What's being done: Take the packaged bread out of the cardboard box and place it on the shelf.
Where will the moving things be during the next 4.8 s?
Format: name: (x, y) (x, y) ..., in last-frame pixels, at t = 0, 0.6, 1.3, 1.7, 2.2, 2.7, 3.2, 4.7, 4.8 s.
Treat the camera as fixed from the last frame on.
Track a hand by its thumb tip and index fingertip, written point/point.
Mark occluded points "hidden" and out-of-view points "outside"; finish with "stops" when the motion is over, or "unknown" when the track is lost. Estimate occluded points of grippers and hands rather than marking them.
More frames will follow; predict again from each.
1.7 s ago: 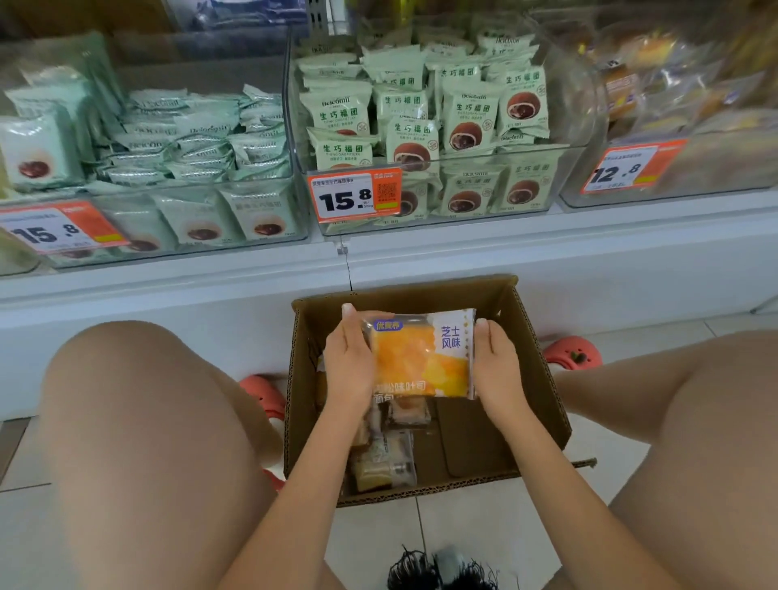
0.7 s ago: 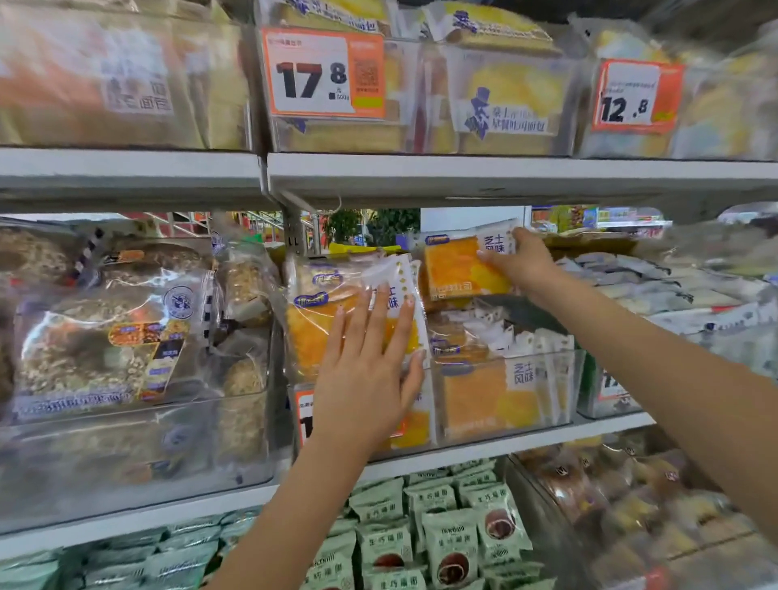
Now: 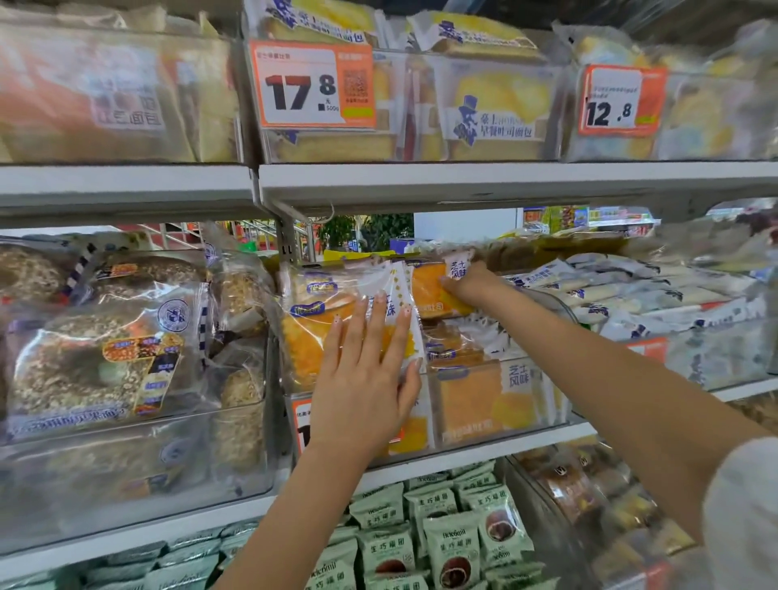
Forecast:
orange cheese toast packet: (441, 286) (450, 326) hidden hidden hidden hidden hidden hidden hidden
orange cheese toast packet: hidden hidden outside outside outside outside outside (447, 290) (447, 290)
left hand: (409, 357)/(396, 312) outside outside outside outside outside outside (360, 307)/(321, 259) (288, 290)/(245, 266)
right hand: (440, 274)/(479, 265) outside outside outside outside outside outside (444, 240)/(465, 224) (416, 256)/(427, 232)

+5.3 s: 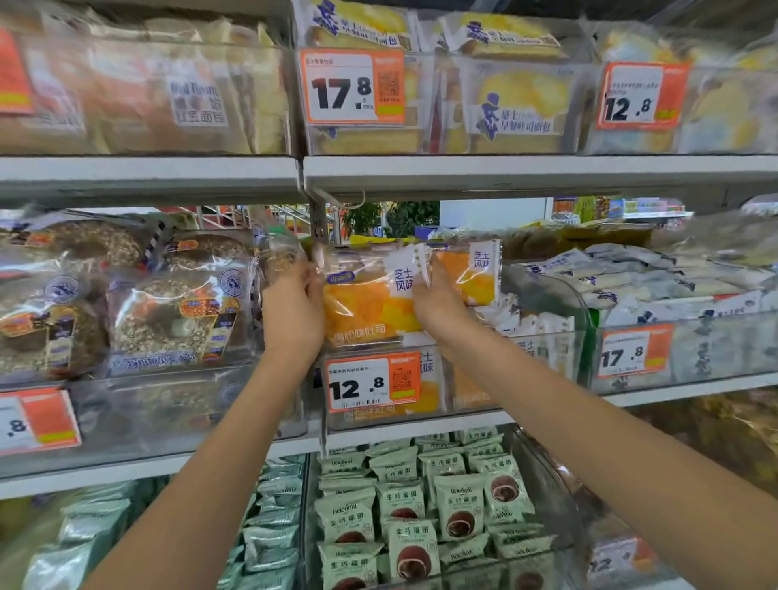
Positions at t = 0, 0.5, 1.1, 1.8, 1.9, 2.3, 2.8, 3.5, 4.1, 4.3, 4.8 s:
orange cheese toast packet: (371, 298) (373, 294) (379, 283) (373, 295) stops
left hand: (314, 270)/(312, 263) (322, 255)/(315, 257) (324, 261)/(336, 248) outside outside outside outside outside outside outside outside
right hand: (421, 272)/(435, 249) (420, 275)/(417, 271) (422, 274)/(423, 269) (460, 581)/(454, 565) outside outside outside outside outside outside outside

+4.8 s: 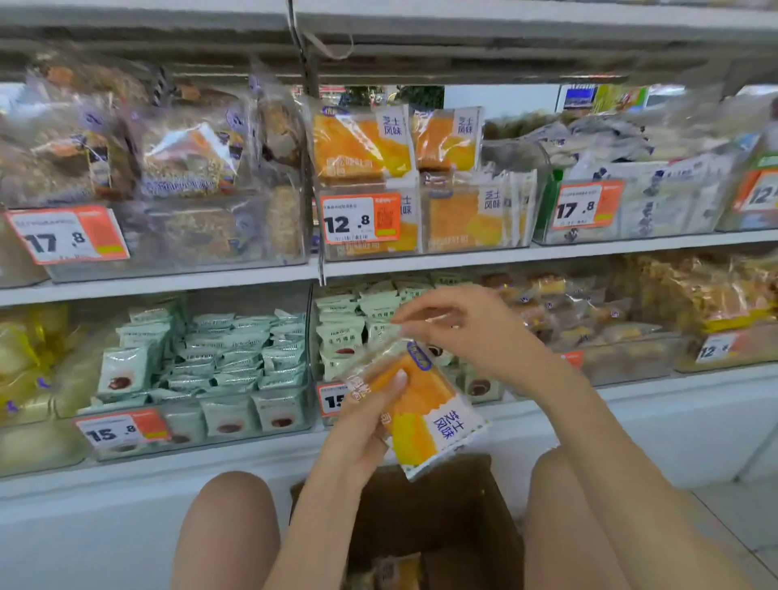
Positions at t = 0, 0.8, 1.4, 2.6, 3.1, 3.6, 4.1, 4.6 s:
orange cheese toast packet: (416, 404) (503, 89) (447, 121) hidden hidden hidden hidden hidden
orange cheese toast packet: (400, 573) (400, 573) (400, 573) (400, 573) (400, 573) (391, 576) (390, 518) (388, 506)
left hand: (410, 375)/(406, 358) (394, 146)/(381, 120) (391, 162)/(381, 132) (356, 587)/(360, 575) outside/(333, 581) outside/(327, 571) (377, 545)/(376, 542) (341, 494)/(369, 499)
right hand: (396, 322)/(390, 317) (531, 75)/(534, 73) (462, 103)/(466, 102) (407, 564)/(411, 549) outside (383, 588)/(403, 589) (383, 541)/(383, 527) (438, 477)/(429, 479)

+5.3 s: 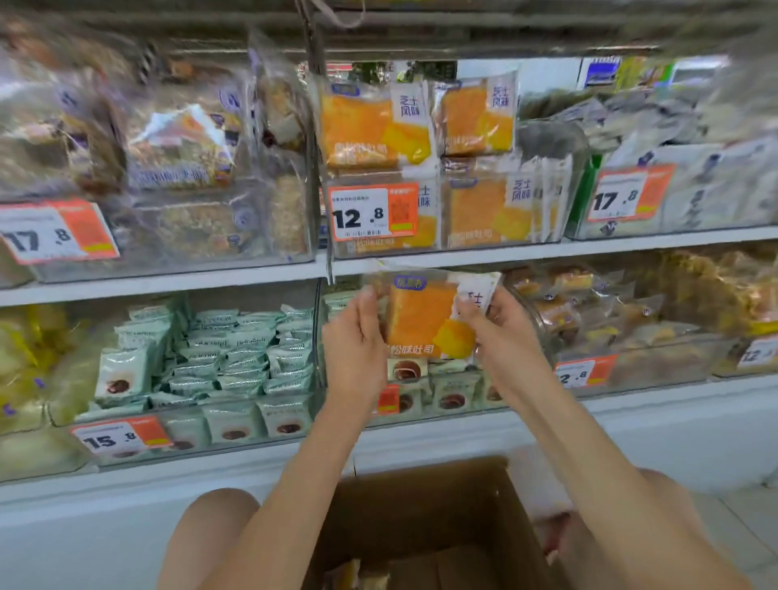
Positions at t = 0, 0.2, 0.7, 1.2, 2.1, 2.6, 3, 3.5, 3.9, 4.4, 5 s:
orange cheese toast packet: (434, 314) (494, 174) (484, 111) (480, 118) (482, 112) stops
orange cheese toast packet: (342, 575) (342, 575) (342, 575) (342, 575) (342, 575) (342, 575) (342, 575) outside (376, 584) (421, 567) (418, 503)
left hand: (361, 285)/(390, 313) (400, 164)/(403, 161) (439, 146)/(419, 119) (439, 142)/(417, 118) (437, 279)/(444, 250) outside outside outside outside outside/(405, 578) (398, 481)/(396, 490)
right hand: (457, 295)/(455, 288) (522, 150)/(522, 154) (504, 78)/(516, 76) (499, 90)/(532, 78) (485, 175)/(491, 138) outside outside outside outside (446, 517)/(442, 521) (463, 471)/(461, 468)

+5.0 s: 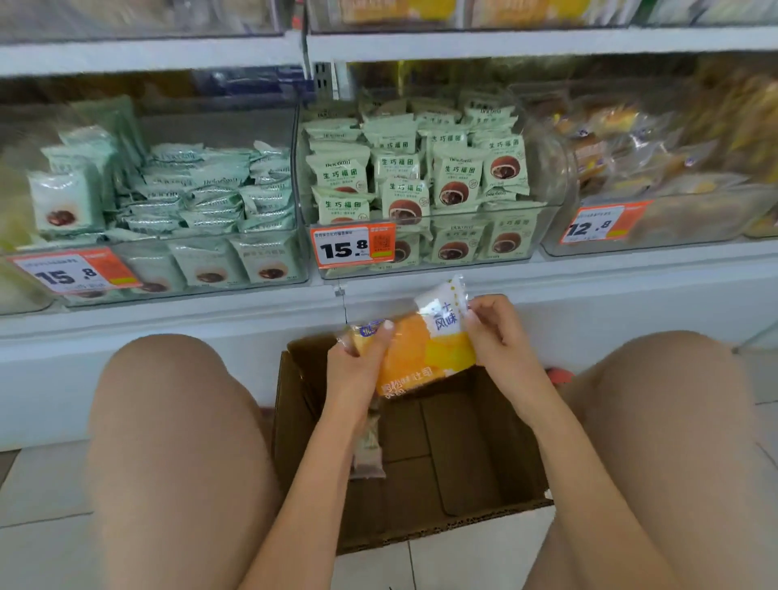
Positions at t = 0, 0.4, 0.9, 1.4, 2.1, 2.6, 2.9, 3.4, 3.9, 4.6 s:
orange cheese toast packet: (413, 342) (555, 18) outside outside outside stops
orange cheese toast packet: (367, 448) (367, 448) (367, 448) (367, 448) (367, 448) (367, 448) (367, 448) (361, 434) (363, 439) (395, 376)
left hand: (392, 323)/(389, 333) outside outside outside (433, 34)/outside (384, 338)/(396, 305) (366, 388)/(371, 360) (342, 449)/(342, 407) (352, 431)/(327, 410) (369, 365)/(374, 361)
right hand: (463, 314)/(461, 311) outside outside outside outside (397, 294)/(385, 268) (388, 384)/(377, 356) (359, 446)/(379, 437) (366, 447)/(371, 443) (430, 365)/(418, 356)

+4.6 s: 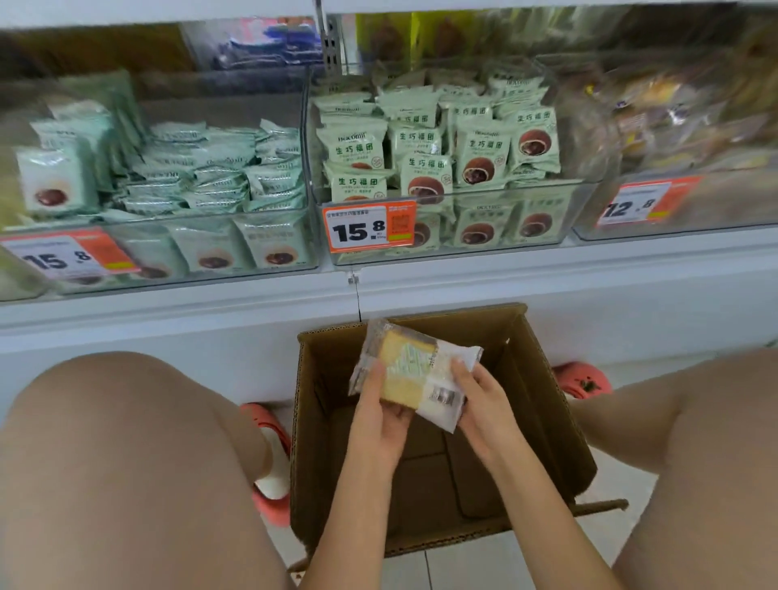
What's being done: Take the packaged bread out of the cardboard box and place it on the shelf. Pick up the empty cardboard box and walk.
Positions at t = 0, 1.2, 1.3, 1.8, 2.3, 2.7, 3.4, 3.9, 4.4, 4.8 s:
orange cheese toast packet: (415, 373) (592, 28) outside outside outside outside outside hidden hidden hidden
open brown cardboard box: (435, 435) (435, 435) (435, 435) (435, 435) (435, 435) (435, 435) (435, 435) (399, 440) (183, 514) outside
left hand: (386, 362)/(390, 358) (455, 33)/(469, 25) outside outside outside outside (385, 298)/(384, 268) (277, 450)/(279, 455) outside unknown
right hand: (452, 361)/(439, 352) (643, 33)/(625, 9) outside outside outside outside (556, 332)/(557, 306) (511, 392)/(507, 385) (324, 407)/(309, 404) outside

